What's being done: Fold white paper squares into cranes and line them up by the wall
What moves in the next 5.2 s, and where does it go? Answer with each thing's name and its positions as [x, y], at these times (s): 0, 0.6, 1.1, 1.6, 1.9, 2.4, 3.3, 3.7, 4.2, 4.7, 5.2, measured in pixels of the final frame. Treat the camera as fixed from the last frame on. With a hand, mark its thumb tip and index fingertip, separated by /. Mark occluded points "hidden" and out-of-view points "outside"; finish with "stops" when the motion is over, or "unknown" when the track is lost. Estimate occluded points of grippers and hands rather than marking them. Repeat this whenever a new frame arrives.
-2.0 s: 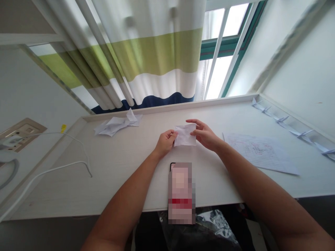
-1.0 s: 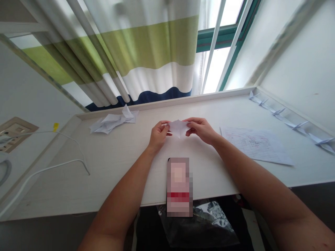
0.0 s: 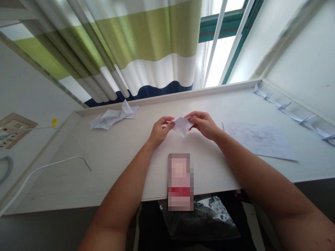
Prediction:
small white origami paper square: [182, 125] [184, 126] [182, 125] [182, 126] [184, 131] [183, 126] [181, 126] [184, 117] [184, 129] [179, 125] [181, 124]
left hand: [177, 123]/[174, 121] [175, 125]/[177, 124] [177, 123]/[176, 126] [170, 125]/[175, 123] [179, 126]/[177, 122] [179, 127]/[180, 127] [177, 123]/[173, 124] [163, 116]/[160, 110] [177, 123]/[177, 126] [174, 122]/[170, 116] [176, 121]/[175, 122]
right hand: [186, 120]/[185, 120] [186, 116]/[188, 119] [184, 123]/[185, 121] [187, 119]/[188, 121] [182, 123]/[184, 124] [181, 126]/[179, 127] [184, 120]/[186, 124] [193, 114]/[196, 121] [184, 124]/[185, 123] [182, 120]/[187, 118] [184, 120]/[185, 121]

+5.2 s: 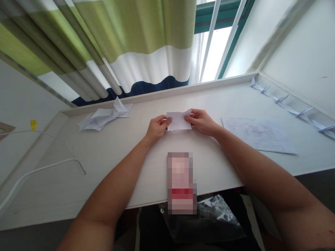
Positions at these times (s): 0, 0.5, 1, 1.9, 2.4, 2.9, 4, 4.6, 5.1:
small white origami paper square: [179, 121] [180, 127] [179, 126] [173, 122] [175, 120] [177, 124] [178, 117] [176, 117] [180, 114]
left hand: [174, 119]/[173, 120] [179, 125]/[171, 123] [176, 121]/[170, 124] [158, 108]/[171, 120] [172, 119]/[164, 114] [178, 126]/[171, 114] [174, 124]/[172, 116] [172, 119]/[162, 116] [179, 120]/[176, 124]
right hand: [183, 117]/[183, 118] [178, 122]/[181, 121] [186, 120]/[190, 125] [181, 119]/[182, 122] [181, 115]/[186, 118] [179, 117]/[182, 118] [184, 121]/[181, 116] [181, 115]/[186, 107] [175, 121]/[184, 102]

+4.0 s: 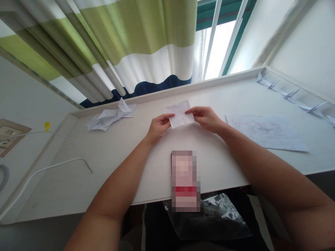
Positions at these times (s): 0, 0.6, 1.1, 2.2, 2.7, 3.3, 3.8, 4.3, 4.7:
left hand: [177, 123]/[175, 115] [175, 117]/[165, 115] [182, 118]/[179, 122] [181, 125]/[173, 111] [183, 124]/[183, 116] [178, 118]/[175, 114] [177, 116]/[172, 114] [183, 122]/[172, 119] [177, 118]/[171, 110]
right hand: [186, 119]/[184, 115] [183, 114]/[189, 106] [178, 119]/[186, 101] [183, 110]/[187, 117] [184, 109]/[194, 118] [180, 119]/[180, 113] [180, 119]/[181, 114] [179, 120]/[180, 114] [181, 118]/[181, 113]

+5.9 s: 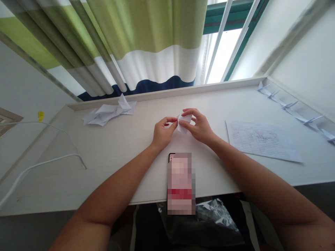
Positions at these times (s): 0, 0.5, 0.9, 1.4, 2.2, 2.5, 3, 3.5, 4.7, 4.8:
left hand: [177, 122]/[177, 121] [180, 123]/[174, 120] [181, 121]/[176, 116] [177, 118]/[174, 114] [181, 119]/[176, 121] [179, 120]/[172, 116] [177, 118]/[173, 117] [177, 119]/[173, 117] [177, 118]/[173, 119] [176, 119]/[171, 118]
right hand: [179, 122]/[182, 118] [181, 120]/[186, 108] [183, 117]/[183, 107] [183, 119]/[183, 115] [178, 121]/[180, 117] [180, 119]/[181, 116] [182, 119]/[182, 115] [183, 120]/[182, 116] [182, 119]/[183, 118] [182, 118]/[184, 118]

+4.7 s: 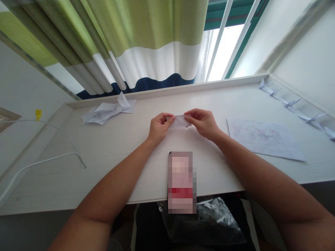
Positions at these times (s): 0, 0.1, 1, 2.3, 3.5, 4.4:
left hand: [177, 116]/[173, 117] [177, 117]/[171, 116] [179, 118]/[168, 114] [178, 117]/[176, 114] [179, 120]/[179, 119] [184, 123]/[182, 120]

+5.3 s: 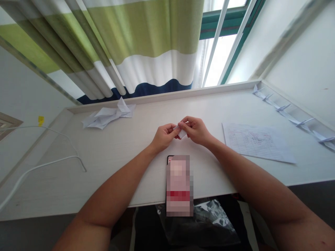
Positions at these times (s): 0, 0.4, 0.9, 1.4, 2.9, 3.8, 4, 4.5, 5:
left hand: [184, 129]/[181, 131] [180, 126]/[171, 123] [174, 132]/[175, 130] [176, 133]/[176, 131] [173, 129]/[173, 130] [172, 131]/[175, 132] [173, 133]/[175, 135] [176, 136]/[180, 138] [179, 137]/[181, 136]
right hand: [175, 124]/[180, 128] [178, 122]/[182, 124] [181, 135]/[175, 134] [181, 134]/[177, 133] [181, 130]/[174, 124] [179, 129]/[177, 131] [180, 131]/[176, 132] [181, 133]/[179, 135] [180, 135]/[178, 135]

